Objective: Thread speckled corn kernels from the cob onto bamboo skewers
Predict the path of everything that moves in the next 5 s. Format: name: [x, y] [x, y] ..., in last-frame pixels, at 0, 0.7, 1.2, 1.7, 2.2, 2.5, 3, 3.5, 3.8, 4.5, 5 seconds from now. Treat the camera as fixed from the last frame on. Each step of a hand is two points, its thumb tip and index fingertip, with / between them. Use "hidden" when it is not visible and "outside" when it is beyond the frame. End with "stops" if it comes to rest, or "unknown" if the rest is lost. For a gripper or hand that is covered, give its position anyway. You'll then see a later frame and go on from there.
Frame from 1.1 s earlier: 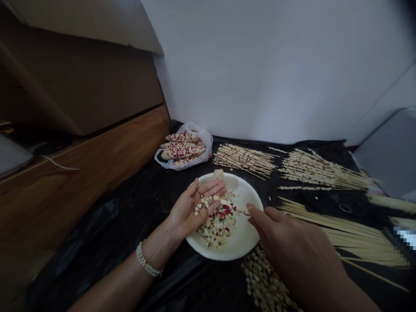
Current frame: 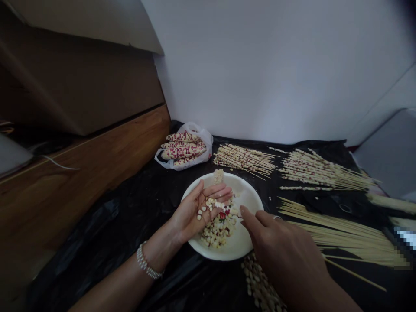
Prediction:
bamboo skewer full of corn kernels: [237, 214] [235, 215] [233, 211] [240, 203] [239, 204] [239, 205] [237, 207] [235, 206] [235, 206] [254, 195] [255, 149]
left hand: [205, 182]/[224, 184] [209, 184]/[226, 186] [206, 183]/[224, 185] [210, 188]/[214, 181] [212, 189]/[215, 186] [212, 189]/[216, 187] [212, 189]/[215, 187] [213, 189]/[217, 189] [213, 188]/[218, 188] [206, 185]/[215, 185] [209, 189]/[216, 189]
right hand: [262, 232]/[243, 212] [264, 242]/[241, 212] [259, 233]/[239, 207] [264, 224]/[247, 202] [266, 227]/[247, 202] [266, 230]/[246, 203] [263, 232]/[244, 204] [259, 232]/[242, 205] [257, 231]/[242, 204] [266, 203]/[259, 199] [254, 158]/[257, 151]

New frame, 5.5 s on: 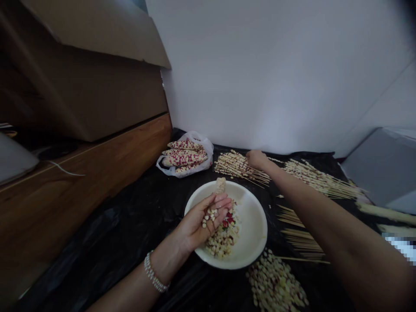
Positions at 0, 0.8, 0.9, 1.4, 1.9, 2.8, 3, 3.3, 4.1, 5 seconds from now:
bamboo skewer with a few kernels: hidden hidden hidden hidden [279, 203] [247, 212] [247, 212] [247, 211] [246, 214] [245, 220]
handful of corn kernels: [210, 217] [218, 223] [218, 226] [215, 224] [216, 223] [218, 225] [218, 225] [217, 225] [222, 223] [226, 233]
left hand: [218, 198]/[225, 196] [224, 200]/[229, 202] [226, 200]/[231, 201] [226, 204]/[230, 199] [224, 203]/[231, 201] [231, 209]/[230, 201] [232, 210]/[231, 203] [230, 209]/[230, 202] [231, 210]/[230, 204] [239, 217]/[239, 215]

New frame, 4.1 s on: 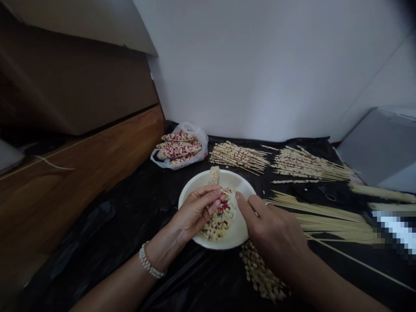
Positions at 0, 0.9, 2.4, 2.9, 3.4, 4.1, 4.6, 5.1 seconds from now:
handful of corn kernels: [210, 206] [214, 215] [209, 204] stops
left hand: [219, 193]/[218, 188] [226, 199]/[226, 198] [212, 193]/[223, 186] [218, 193]/[222, 187] [220, 195]/[226, 187] [220, 193]/[224, 186] [217, 194]/[220, 188] [215, 193]/[218, 187]
right hand: [252, 212]/[238, 195] [246, 214]/[235, 203] [249, 209]/[241, 206] [255, 207]/[244, 198] stops

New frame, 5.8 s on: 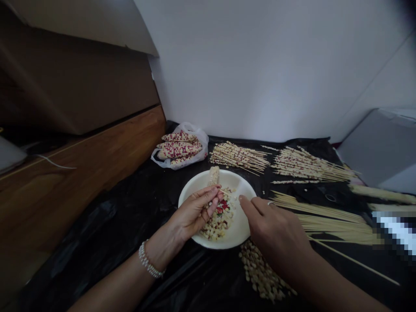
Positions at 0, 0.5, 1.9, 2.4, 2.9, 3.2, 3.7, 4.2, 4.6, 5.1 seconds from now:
bamboo skewer with a few kernels: [236, 199] [235, 201] [224, 214] [221, 215] [232, 196] [232, 195] [232, 198] [231, 200] [227, 209] [221, 221]
left hand: [217, 192]/[218, 188] [220, 193]/[221, 190] [207, 183]/[228, 185] [209, 185]/[230, 189] [208, 183]/[217, 182] [213, 189]/[214, 183] [218, 193]/[219, 189] [225, 199]/[227, 197] [197, 178]/[221, 180] [202, 180]/[226, 182]
right hand: [254, 213]/[243, 206] [252, 215]/[238, 202] [240, 220]/[227, 209] [236, 227]/[226, 213] [247, 207]/[236, 199] [248, 210]/[236, 198] [250, 212]/[235, 201] [242, 213]/[233, 208] [246, 217]/[232, 207] [237, 225]/[226, 215]

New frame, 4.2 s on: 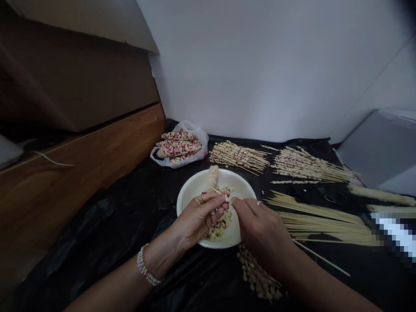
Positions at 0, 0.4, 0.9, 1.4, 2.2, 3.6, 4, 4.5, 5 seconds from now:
bamboo skewer with a few kernels: [229, 199] [225, 209] [219, 220] [219, 222] [234, 195] [235, 197] [235, 197] [235, 200] [237, 204]
handful of corn kernels: [213, 211] [208, 204] [209, 208] [210, 209] [207, 201] [208, 205] stops
left hand: [224, 198]/[225, 196] [196, 177]/[220, 180] [200, 179]/[224, 182] [205, 182]/[227, 185] [206, 183]/[212, 182] [214, 191]/[216, 185] [214, 191]/[217, 186] [215, 194]/[216, 188] [219, 196]/[221, 193]
right hand: [241, 213]/[231, 208] [245, 217]/[231, 207] [235, 225]/[224, 214] [234, 228]/[224, 218] [249, 208]/[240, 194] [249, 209]/[241, 195] [250, 209]/[241, 196] [250, 212]/[240, 198] [256, 216]/[243, 206]

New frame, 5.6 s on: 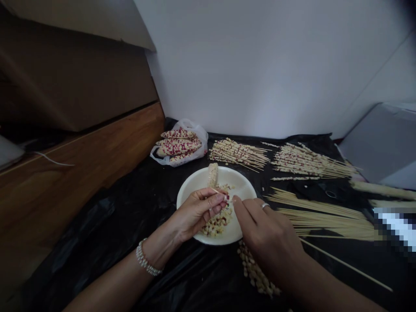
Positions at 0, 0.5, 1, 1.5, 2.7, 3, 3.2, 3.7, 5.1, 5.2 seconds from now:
bamboo skewer with a few kernels: [230, 200] [228, 204] [221, 213] [226, 208] [230, 206] [228, 210] [226, 212] [222, 212] [214, 218] [220, 212]
left hand: [223, 194]/[224, 194] [196, 175]/[217, 176] [197, 176]/[219, 178] [198, 178]/[219, 178] [202, 180]/[224, 183] [201, 179]/[221, 180] [202, 180]/[222, 179] [202, 181]/[222, 181] [204, 180]/[229, 185] [200, 178]/[224, 182]
right hand: [245, 211]/[235, 199] [247, 213]/[234, 204] [239, 218]/[226, 208] [242, 215]/[230, 207] [247, 216]/[235, 208] [243, 218]/[231, 210] [243, 220]/[230, 210] [241, 223]/[225, 210] [232, 226]/[221, 220] [237, 221]/[224, 217]

